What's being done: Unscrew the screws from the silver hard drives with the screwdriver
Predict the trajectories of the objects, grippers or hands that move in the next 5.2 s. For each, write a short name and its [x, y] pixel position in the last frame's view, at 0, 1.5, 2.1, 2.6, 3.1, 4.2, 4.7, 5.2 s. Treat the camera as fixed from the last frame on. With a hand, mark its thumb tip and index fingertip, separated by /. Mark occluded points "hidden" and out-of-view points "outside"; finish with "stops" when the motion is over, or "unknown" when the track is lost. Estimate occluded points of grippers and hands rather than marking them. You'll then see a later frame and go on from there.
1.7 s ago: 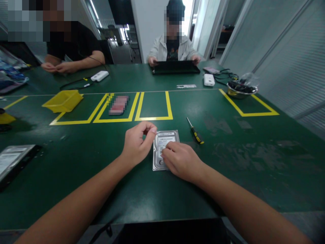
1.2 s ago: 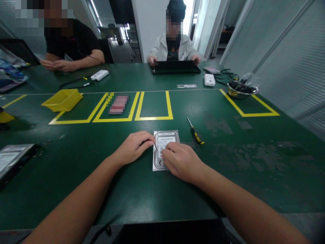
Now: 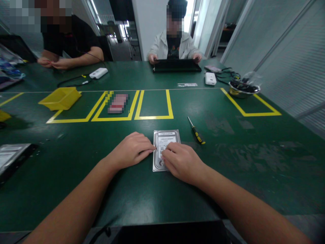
yellow and black screwdriver: [197, 132] [197, 132] [197, 132] [197, 132] [195, 129] [185, 106] [160, 119] [152, 126]
right hand: [164, 157]/[166, 159] [160, 161]/[157, 152] [160, 162]/[158, 153] [182, 136]/[183, 135] [195, 130]/[200, 128] [186, 101]/[192, 96] [159, 116]/[161, 110] [152, 124]/[152, 120]

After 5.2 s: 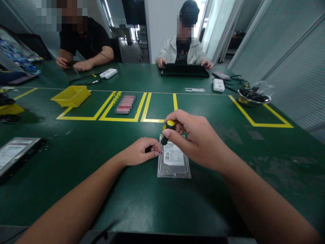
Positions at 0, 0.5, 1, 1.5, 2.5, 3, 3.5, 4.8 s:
yellow and black screwdriver: [167, 134] [165, 134] [164, 136] [164, 137] [161, 138] stops
right hand: [166, 132]/[165, 128] [165, 131]/[164, 127] [166, 136]/[163, 131] [167, 139]/[162, 132] [164, 136]/[156, 132] [169, 136]/[155, 135] [166, 135]/[156, 136] [169, 133]/[158, 136]

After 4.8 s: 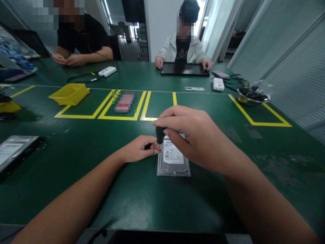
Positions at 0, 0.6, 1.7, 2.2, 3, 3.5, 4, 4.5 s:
right hand: [169, 130]/[158, 133] [155, 130]/[163, 125] [165, 130]/[155, 133] [165, 131]/[156, 129] [168, 129]/[156, 128] [171, 128]/[157, 128] [155, 128]/[166, 123] [155, 128]/[165, 124]

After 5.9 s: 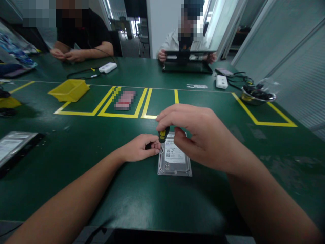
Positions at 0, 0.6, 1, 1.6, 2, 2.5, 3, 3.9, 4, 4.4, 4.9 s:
yellow and black screwdriver: [163, 135] [163, 135] [164, 133] [164, 133] [165, 134] [222, 123] [218, 133] stops
left hand: [160, 151]/[156, 151] [159, 151]/[157, 150] [159, 151]/[158, 151] [159, 151]/[158, 150] [159, 151]/[159, 148] [159, 151]/[158, 149] [161, 150]/[159, 149] [163, 142]/[162, 143] [163, 142]/[162, 144] [163, 141]/[168, 141] [161, 142]/[169, 142]
right hand: [180, 133]/[160, 135] [176, 128]/[158, 129] [169, 127]/[159, 124] [164, 130]/[160, 126] [168, 135]/[160, 126] [222, 126]/[229, 121] [217, 137]/[224, 135] [218, 138]/[223, 133] [217, 139]/[221, 133] [219, 145]/[222, 138] [255, 159]/[256, 159]

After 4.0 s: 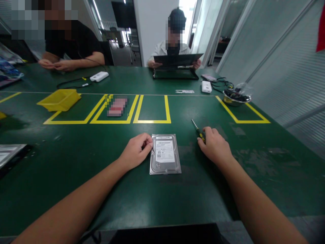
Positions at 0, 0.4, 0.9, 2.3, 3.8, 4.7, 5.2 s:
left hand: [152, 143]/[151, 145] [152, 142]/[157, 142] stops
right hand: [200, 138]/[203, 132] [201, 143]/[204, 137] [231, 152]/[232, 152] [261, 149]/[262, 149] [259, 142]/[260, 142] [184, 143]/[178, 143] [181, 147]/[177, 147]

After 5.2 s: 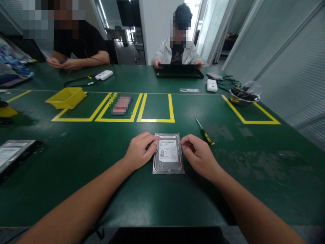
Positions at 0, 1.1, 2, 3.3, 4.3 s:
left hand: [156, 141]/[161, 141] [184, 146]/[180, 148] [177, 145]/[176, 147] [175, 144]/[178, 145] [172, 144]/[175, 145]
right hand: [185, 147]/[181, 147] [186, 144]/[190, 142] [184, 146]/[185, 144] [180, 161]/[175, 142] [178, 162]/[173, 144]

